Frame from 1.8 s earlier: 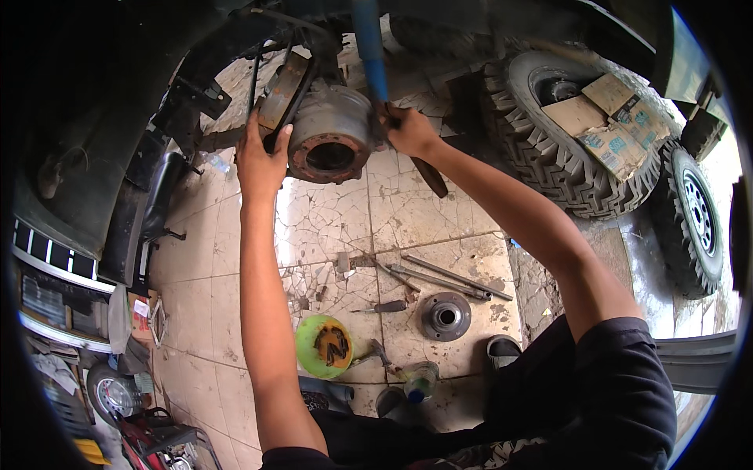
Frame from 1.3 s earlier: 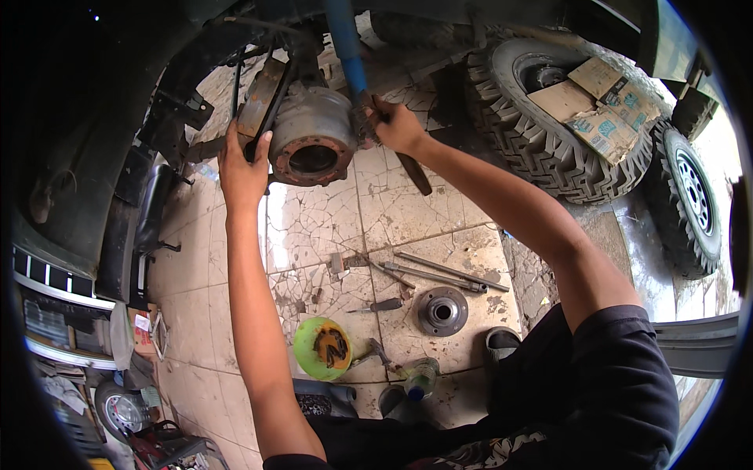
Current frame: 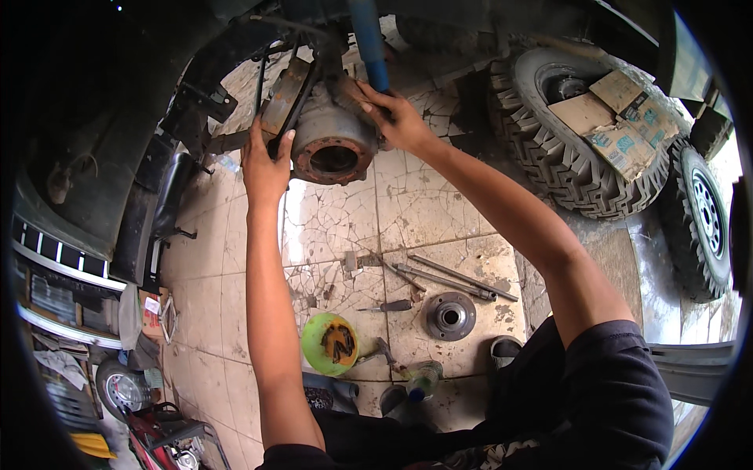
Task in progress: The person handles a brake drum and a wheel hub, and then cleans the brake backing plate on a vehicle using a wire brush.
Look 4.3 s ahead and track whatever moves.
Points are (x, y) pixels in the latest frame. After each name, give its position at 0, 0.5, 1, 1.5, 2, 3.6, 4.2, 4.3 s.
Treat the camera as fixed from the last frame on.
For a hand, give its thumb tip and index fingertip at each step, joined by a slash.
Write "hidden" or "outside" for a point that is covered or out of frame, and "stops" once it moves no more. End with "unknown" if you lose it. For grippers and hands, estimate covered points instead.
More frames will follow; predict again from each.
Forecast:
wooden-handled wire brush: (372, 106) (411, 165) (407, 162) (404, 153) (401, 157) (383, 109) (382, 95) (383, 97)
right hand: (369, 108)/(362, 85) (394, 135)/(393, 121) (389, 121)/(391, 115) (390, 123)/(388, 114) (383, 117)/(382, 104) (352, 94)/(345, 80) (353, 81)/(346, 66) (354, 83)/(346, 69)

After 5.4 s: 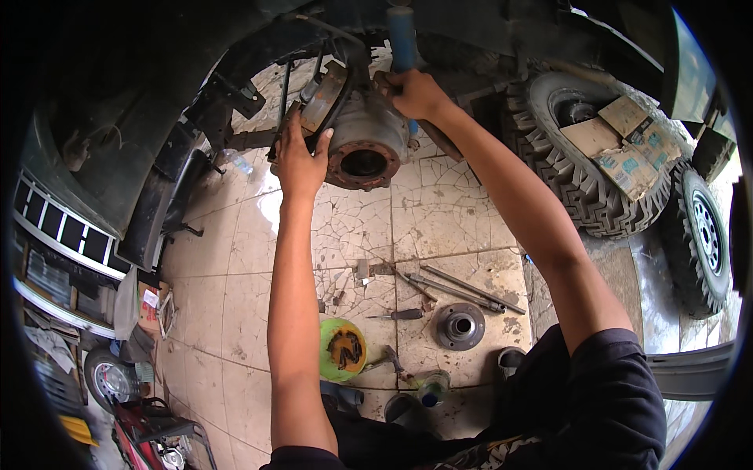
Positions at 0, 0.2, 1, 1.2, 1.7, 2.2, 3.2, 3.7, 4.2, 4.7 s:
wooden-handled wire brush: (415, 115) (415, 115) (406, 117) (452, 127) (455, 157) (468, 162) (442, 164) (410, 110) (413, 111) (411, 116)
left hand: (328, 132)/(296, 110) (329, 132)/(296, 109) (328, 133)/(295, 109) (328, 142)/(290, 115) (353, 151)/(336, 122) (416, 157)/(393, 126) (346, 172)/(348, 145) (362, 251)/(351, 220) (328, 178)/(311, 157) (337, 196)/(327, 172)
right hand: (383, 95)/(378, 88) (380, 100)/(374, 90) (382, 105)/(375, 92) (419, 96)/(417, 92) (436, 135)/(440, 144) (457, 150)/(466, 159) (436, 147)/(438, 157) (413, 117)/(415, 99) (414, 128)/(420, 110) (417, 127)/(420, 108)

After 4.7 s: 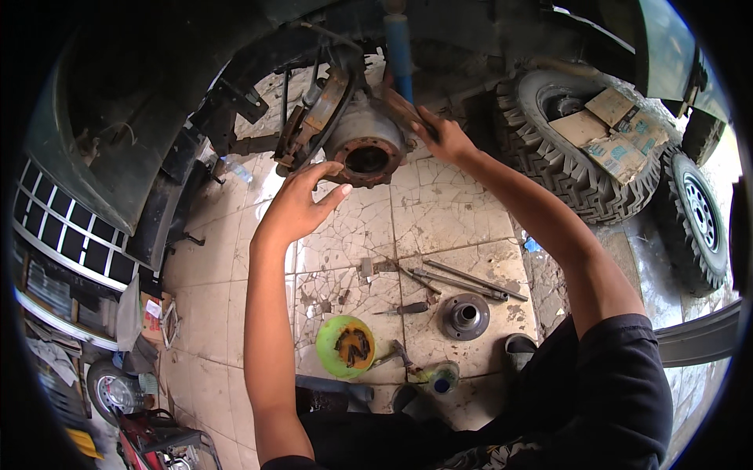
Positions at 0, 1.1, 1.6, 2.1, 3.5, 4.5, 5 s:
wooden-handled wire brush: (409, 115) (411, 111) (410, 107) (427, 118) (391, 119) (401, 108) (403, 118)
left hand: (346, 188)/(335, 166) (347, 164)/(309, 124) (347, 162)/(307, 122) (345, 164)/(310, 121) (339, 165)/(308, 125) unknown
right hand: (415, 125)/(418, 107) (418, 120)/(416, 99) (420, 119)/(416, 95) (428, 127)/(433, 111) (397, 124)/(401, 114) (402, 114)/(407, 107) (399, 123)/(405, 113)

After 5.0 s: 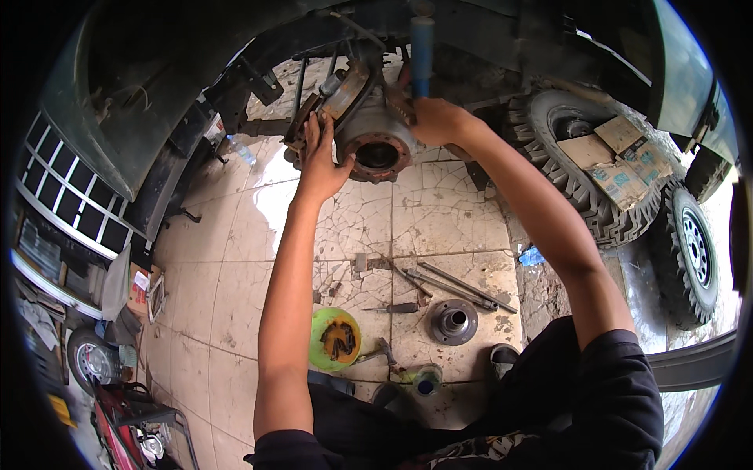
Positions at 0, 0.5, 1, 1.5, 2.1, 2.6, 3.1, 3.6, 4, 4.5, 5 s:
wooden-handled wire brush: (414, 120) (419, 88) (364, 205) outside hidden outside outside outside outside (528, 460) (539, 416)
dark plastic stool with woven top: hidden hidden outside outside outside outside outside outside outside outside (467, 462)
left hand: (351, 156)/(325, 113) (348, 152)/(333, 134) (260, 210)/(267, 212) outside unknown
right hand: (410, 124)/(416, 115) (419, 106)/(431, 100) (345, 208)/(370, 224) outside unknown

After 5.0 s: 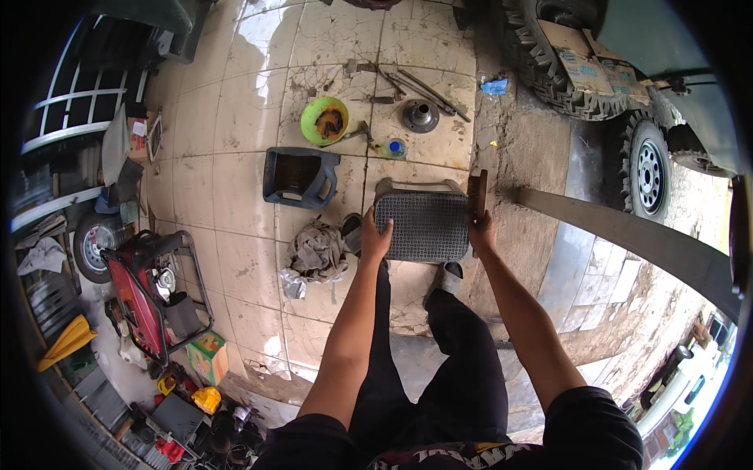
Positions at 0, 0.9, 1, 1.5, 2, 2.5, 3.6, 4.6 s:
wooden-handled wire brush: (478, 202) (389, 149) (387, 145) (301, 128) (269, 131) (306, 99) (413, 62) (434, 37)
green plastic bottle with blue cap: (393, 148) (380, 153) (379, 151) (292, 141) (290, 143) (288, 131) stops
left hand: (391, 219)/(371, 207) (358, 183)/(348, 179) (354, 186)/(345, 183) (297, 164)/(294, 166) (277, 170)/(273, 173) (263, 111)/(256, 111) (354, 68)/(346, 60) (363, 15)/(347, 2)
right hand: (466, 216)/(475, 214) (403, 155)/(403, 144) (400, 155)/(401, 144) (313, 138)/(313, 119) (284, 135)/(281, 123) (315, 115)/(316, 92) (406, 62)/(411, 69) (435, 42)/(437, 44)

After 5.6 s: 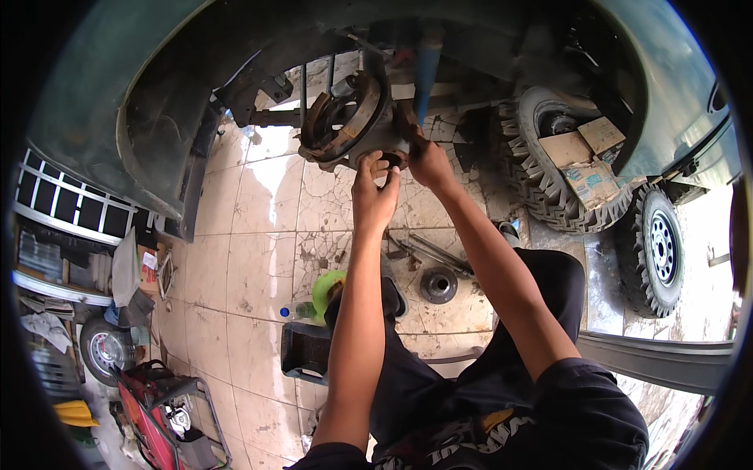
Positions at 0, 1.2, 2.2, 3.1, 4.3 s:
wooden-handled wire brush: (411, 129) (404, 127) (413, 139) (428, 141) (422, 160)
left hand: (396, 169)/(380, 154) (389, 177)/(380, 159) (381, 177)/(383, 159) (366, 165)/(364, 156) (366, 163)/(364, 153)
right hand: (414, 146)/(413, 127) (405, 147)/(408, 127) (408, 163)/(420, 140) (438, 158)/(440, 143) (421, 175)/(423, 174)

